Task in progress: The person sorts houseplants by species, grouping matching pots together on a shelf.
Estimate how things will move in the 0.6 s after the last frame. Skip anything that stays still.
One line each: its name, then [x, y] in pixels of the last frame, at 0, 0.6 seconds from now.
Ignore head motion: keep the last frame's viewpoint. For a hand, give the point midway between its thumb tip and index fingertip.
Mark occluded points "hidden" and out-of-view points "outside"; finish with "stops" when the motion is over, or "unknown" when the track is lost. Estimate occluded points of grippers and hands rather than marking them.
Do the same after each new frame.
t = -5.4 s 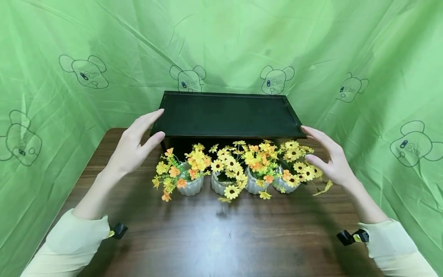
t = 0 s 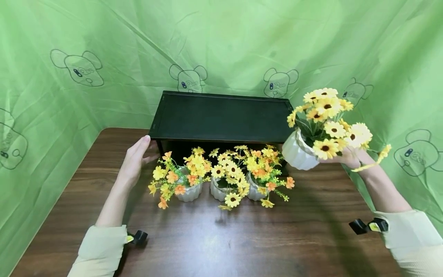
yellow daisies in white pot: [317, 135] [282, 107]
right hand: [324, 148] [292, 133]

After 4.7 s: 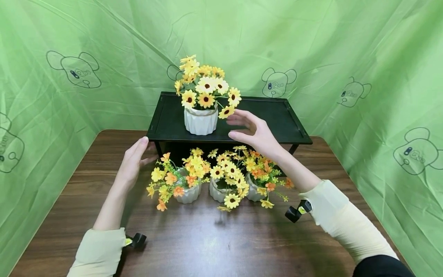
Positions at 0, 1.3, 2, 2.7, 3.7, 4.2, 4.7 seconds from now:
right hand: [230, 121] [206, 184] [192, 234] [217, 235] [237, 205] [231, 197] [218, 188]

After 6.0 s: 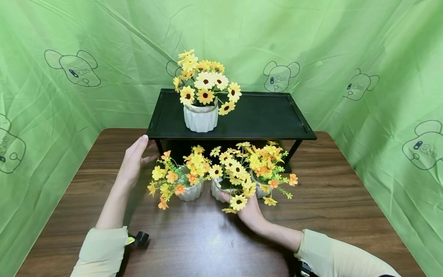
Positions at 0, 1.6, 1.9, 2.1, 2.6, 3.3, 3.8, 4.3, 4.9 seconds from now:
yellow daisies in white pot: [231, 178] hidden [285, 130] [288, 118] [282, 103] [271, 96] [267, 97] stops

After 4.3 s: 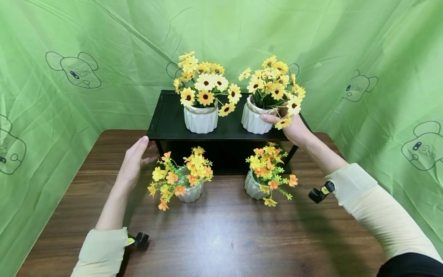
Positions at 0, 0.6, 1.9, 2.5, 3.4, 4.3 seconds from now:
right hand: [262, 106] [261, 105] [294, 119] [308, 134] [291, 165] [267, 182]

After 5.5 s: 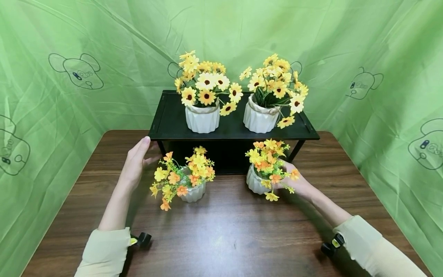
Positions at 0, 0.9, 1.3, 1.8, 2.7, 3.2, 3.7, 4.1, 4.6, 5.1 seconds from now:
orange and yellow flowers in white pot: [264, 168] [256, 156] [254, 153] stops
right hand: [268, 174] [259, 157] [256, 153] [255, 150] [259, 153] [263, 158] [267, 167] [258, 173] [238, 176] [218, 176]

